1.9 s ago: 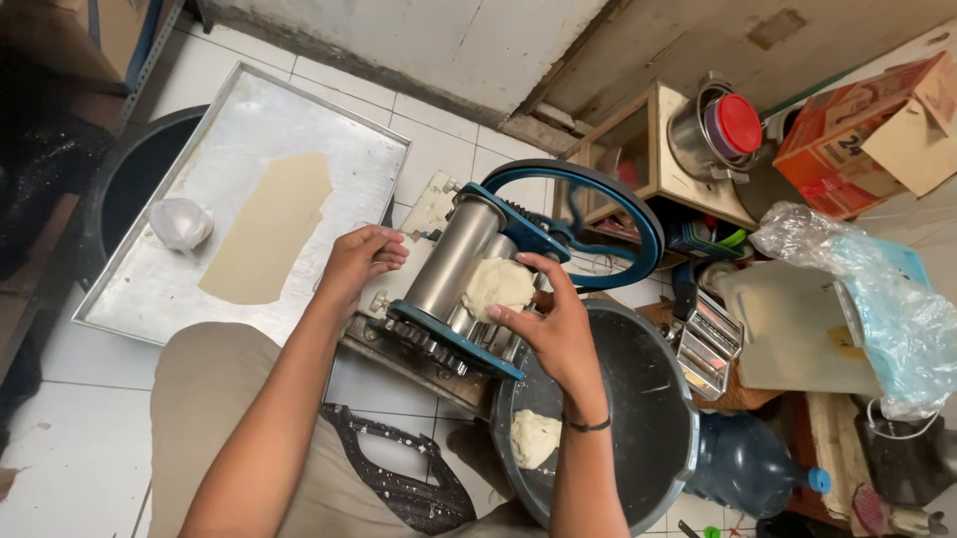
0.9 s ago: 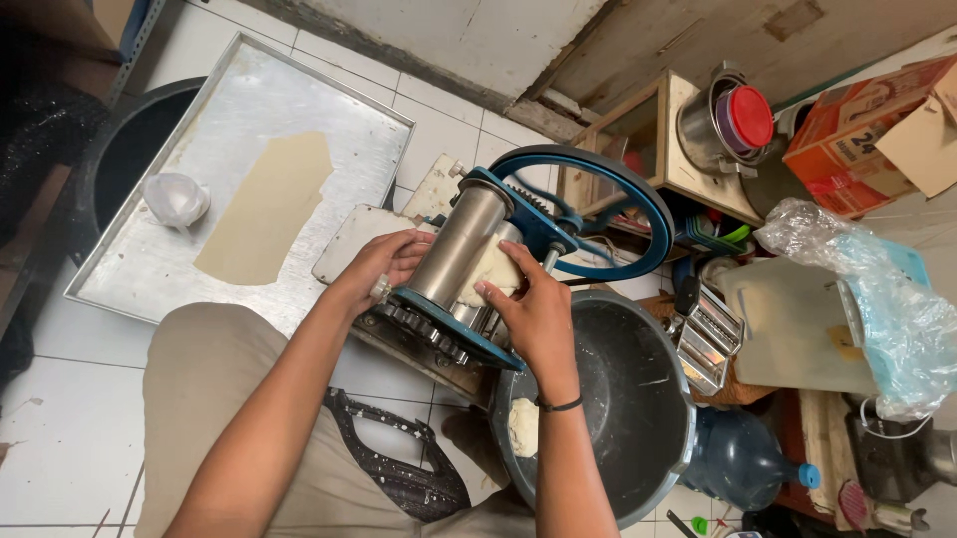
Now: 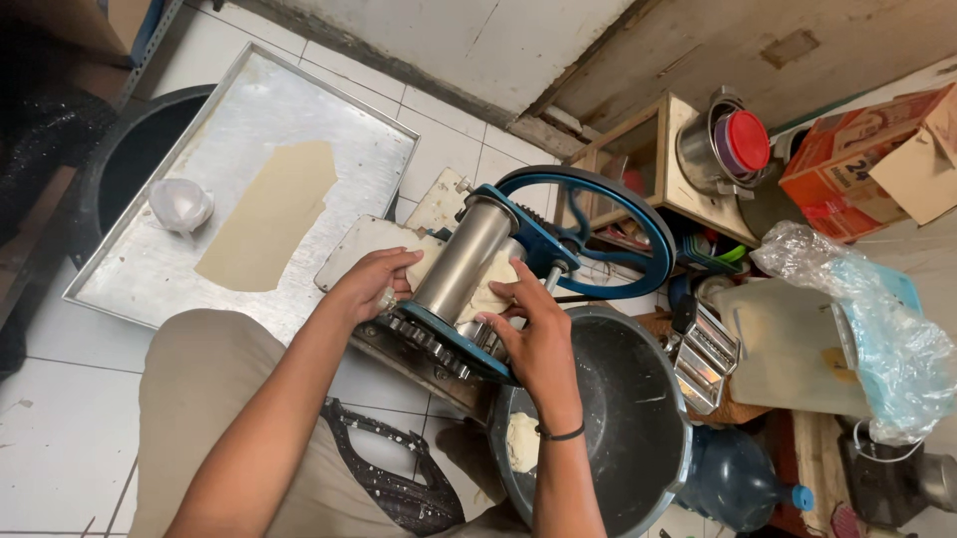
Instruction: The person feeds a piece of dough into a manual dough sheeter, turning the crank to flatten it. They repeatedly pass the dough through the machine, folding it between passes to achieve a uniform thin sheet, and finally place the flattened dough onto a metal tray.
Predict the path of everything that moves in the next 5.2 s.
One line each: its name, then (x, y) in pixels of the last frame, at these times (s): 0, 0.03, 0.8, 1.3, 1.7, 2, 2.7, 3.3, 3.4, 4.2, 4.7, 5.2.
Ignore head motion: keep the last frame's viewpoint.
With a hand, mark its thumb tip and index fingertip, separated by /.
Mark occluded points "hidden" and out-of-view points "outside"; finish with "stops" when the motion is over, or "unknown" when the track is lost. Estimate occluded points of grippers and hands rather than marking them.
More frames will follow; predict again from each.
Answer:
pale piece of dough: (492, 284) (492, 285) (489, 282) (411, 257) (404, 249) (404, 252) (396, 249) (401, 247) (399, 245) (376, 240) stops
left hand: (415, 259)/(414, 260) (415, 258)/(414, 260) (410, 247)/(416, 251) (375, 241)/(391, 248) (356, 240)/(382, 230) (368, 238)/(394, 232) (380, 228)/(397, 218) (358, 217)/(399, 214) (348, 219)/(391, 213) (332, 216)/(334, 204) (335, 202)/(369, 186) (334, 203)/(374, 192)
right hand: (480, 318)/(494, 287) (479, 318)/(493, 287) (483, 303)/(489, 284) (484, 300)/(490, 284) (479, 297)/(488, 290) (471, 298)/(482, 285) (471, 299)/(491, 279) (476, 295)/(501, 267) (475, 297)/(500, 277) (487, 288)/(488, 273) (503, 302)/(500, 269) (499, 306)/(494, 270)

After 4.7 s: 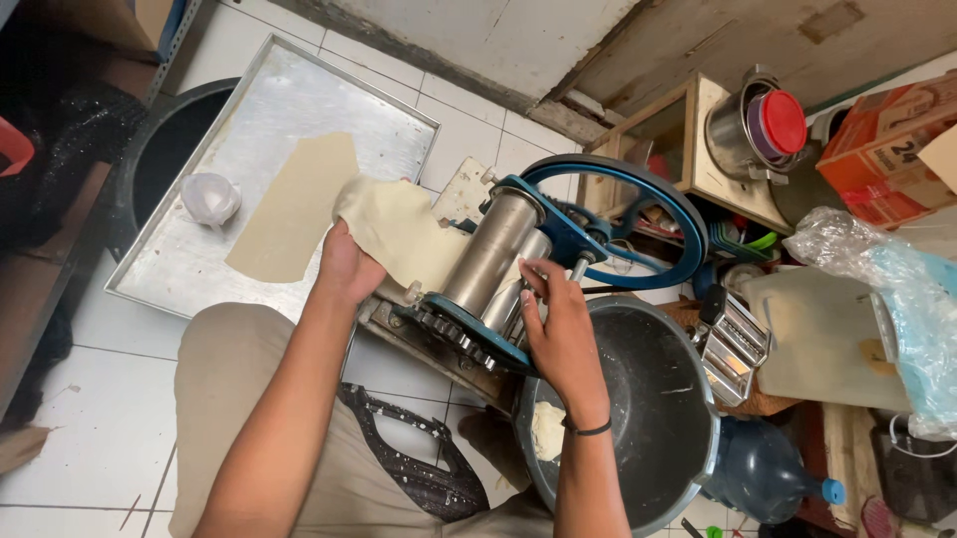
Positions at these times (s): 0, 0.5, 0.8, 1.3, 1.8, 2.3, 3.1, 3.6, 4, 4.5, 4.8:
pale piece of dough: (396, 229) (399, 234) (408, 237) (404, 230) (393, 223) (413, 189) (642, 397) (641, 411) (598, 401) (583, 377) (612, 394)
left hand: (359, 195)/(392, 178) (358, 197)/(397, 184) (374, 203)/(411, 188) (375, 207)/(406, 191) (372, 211)/(399, 190) (387, 221)/(409, 195) (588, 341)/(590, 296) (604, 372)/(604, 317) (592, 381)/(598, 318) (587, 408)/(587, 340) (661, 439)/(650, 377)
right hand: (529, 296)/(526, 262) (524, 300)/(519, 264) (522, 303)/(525, 263) (557, 336)/(553, 316) (568, 366)/(556, 351) (592, 410)/(564, 388) (756, 453)/(737, 407) (700, 446)/(729, 403) (629, 488)/(659, 396) (609, 412)/(584, 392) (607, 418)/(587, 394)

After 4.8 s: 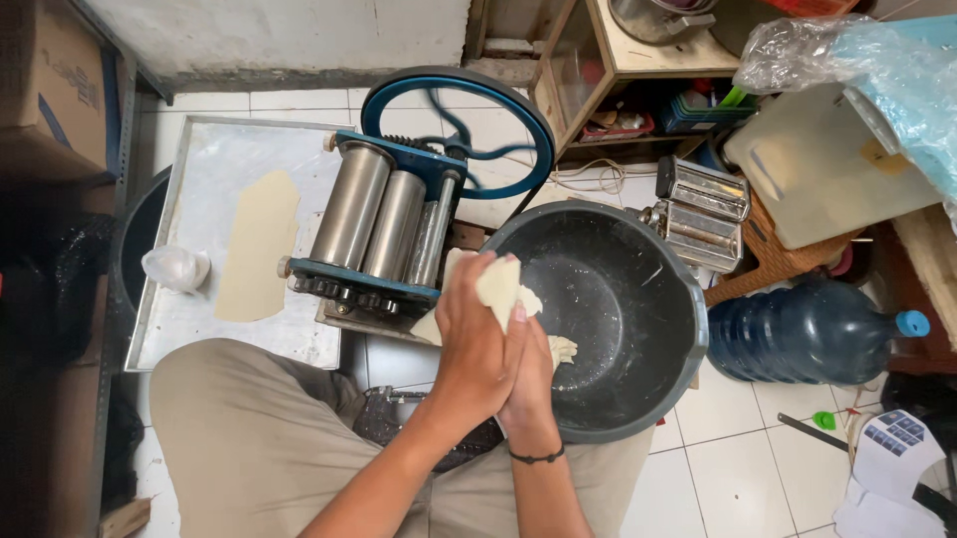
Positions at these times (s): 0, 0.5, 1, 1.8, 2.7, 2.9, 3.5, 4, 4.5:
pale piece of dough: (496, 290) (536, 294) (523, 243) (465, 223) (435, 214) (434, 216) (430, 217) (455, 226) (435, 223)
left hand: (521, 308)/(491, 254) (534, 342)/(545, 264) (448, 243)/(480, 214) (410, 217)/(431, 204) (387, 220)/(407, 209) (401, 268)/(405, 251) (315, 199)/(340, 200) (360, 226)/(371, 234) (348, 228)/(358, 236)
right hand: (524, 318)/(504, 304) (557, 308)/(533, 292) (596, 261)/(581, 227) (512, 217)/(514, 190) (480, 199)/(483, 180) (489, 201)/(489, 184) (480, 205)/(481, 191) (471, 209)/(472, 196) (456, 207)/(457, 192)

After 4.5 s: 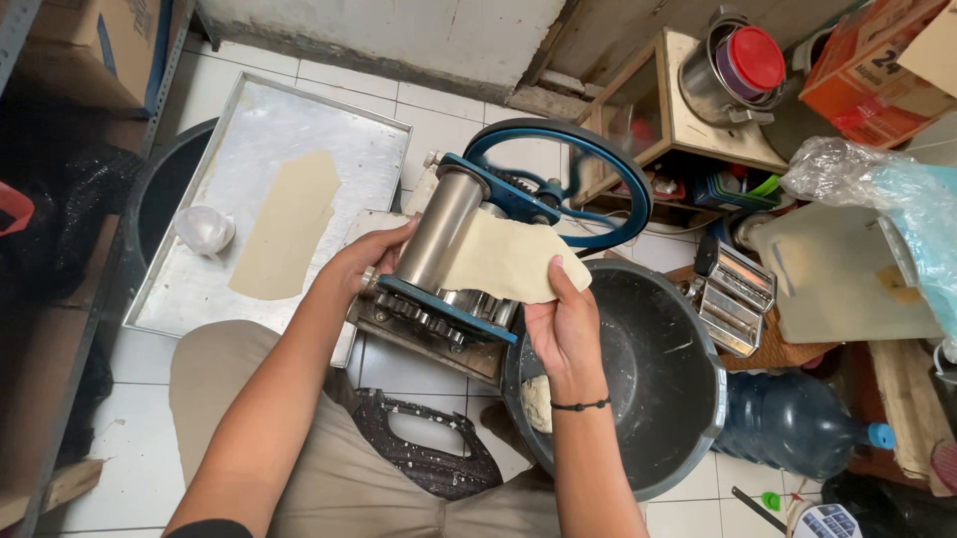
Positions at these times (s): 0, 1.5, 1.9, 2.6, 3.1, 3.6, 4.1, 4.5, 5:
pale piece of dough: (505, 257) (483, 254) (478, 249) (381, 232) (382, 226) (370, 223) (359, 213) (351, 205) (343, 184)
left hand: (404, 235)/(410, 244) (384, 189)/(406, 183) (357, 201)/(405, 199) (340, 219)/(384, 200) (314, 247)/(357, 229) (316, 211)/(364, 192) (312, 183)/(367, 161) (302, 166)/(363, 144) (345, 169)/(393, 149)
right hand: (555, 259)/(551, 241) (519, 253)/(511, 245) (508, 251)/(509, 226) (489, 260)/(482, 233) (476, 263)/(478, 240) (483, 260)/(475, 248) (492, 261)/(478, 244) (488, 263)/(474, 242) (497, 274)/(478, 260)

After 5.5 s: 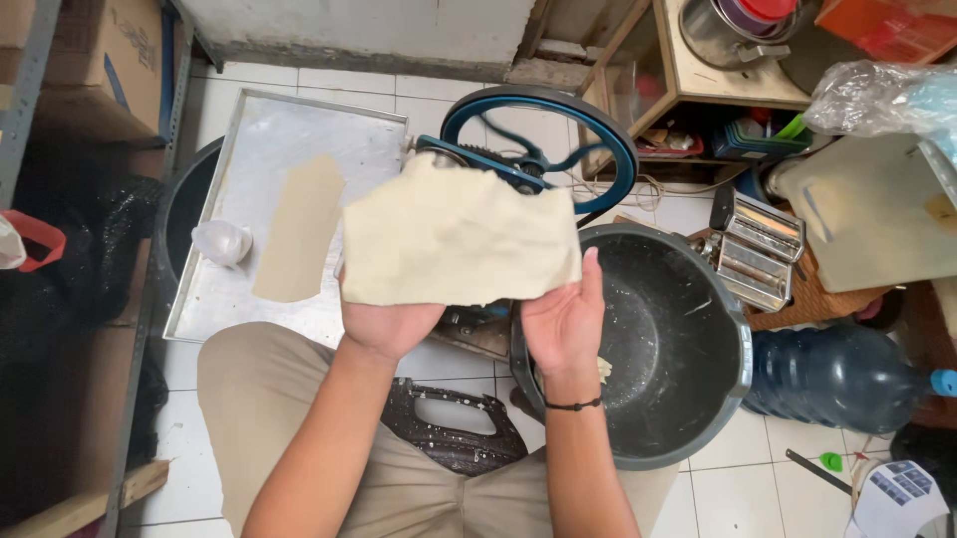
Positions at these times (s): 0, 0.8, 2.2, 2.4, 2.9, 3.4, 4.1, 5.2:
pale piece of dough: (456, 239) (512, 258) (525, 249) (509, 242) (496, 245) (491, 241) (482, 236) (480, 231)
left hand: (367, 217)/(386, 192) (517, 237)/(479, 185) (479, 210)/(486, 197) (467, 203)/(465, 201) (449, 212)/(438, 167) (374, 161)/(371, 164) (403, 210)/(420, 222) (393, 228)/(403, 239)
right hand: (601, 253)/(557, 227) (511, 286)/(532, 233) (580, 245)/(547, 218) (565, 226)/(530, 207) (551, 222)/(523, 211) (547, 218)/(519, 210) (531, 215)/(509, 205) (500, 221)/(482, 204)

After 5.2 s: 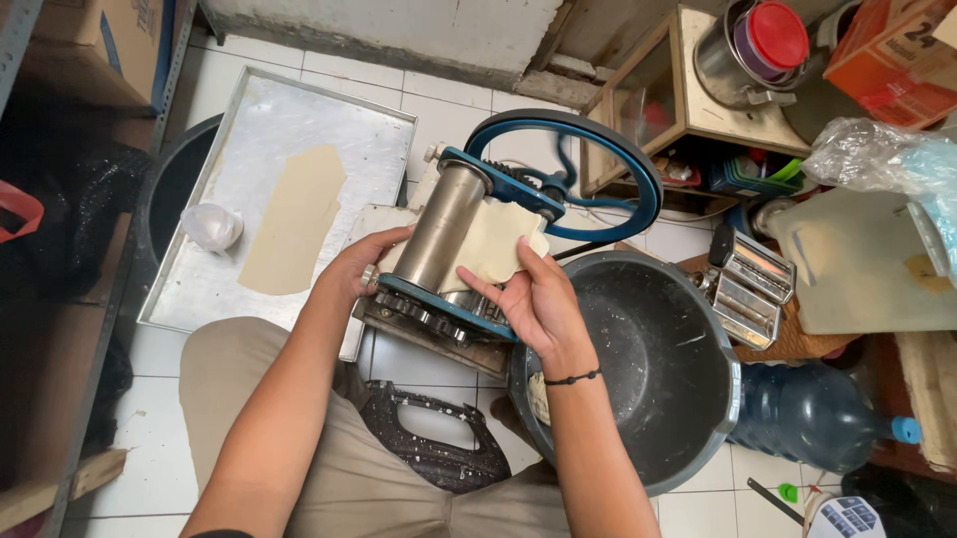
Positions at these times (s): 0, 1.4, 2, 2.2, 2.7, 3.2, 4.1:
pale piece of dough: (493, 245) (397, 225) (380, 218) (382, 226) (372, 215) (355, 208) (299, 152)
left hand: (401, 231)/(408, 242) (356, 225)/(366, 217) (367, 223)/(382, 212) (361, 242)/(376, 232) (351, 237)/(368, 225) (353, 234)/(370, 219) (374, 231)/(389, 213)
right hand: (521, 240)/(503, 221) (491, 250)/(500, 220) (484, 249)/(494, 223) (496, 246)/(497, 222) (497, 258)/(494, 234) (504, 263)/(495, 239) (521, 284)/(508, 253)

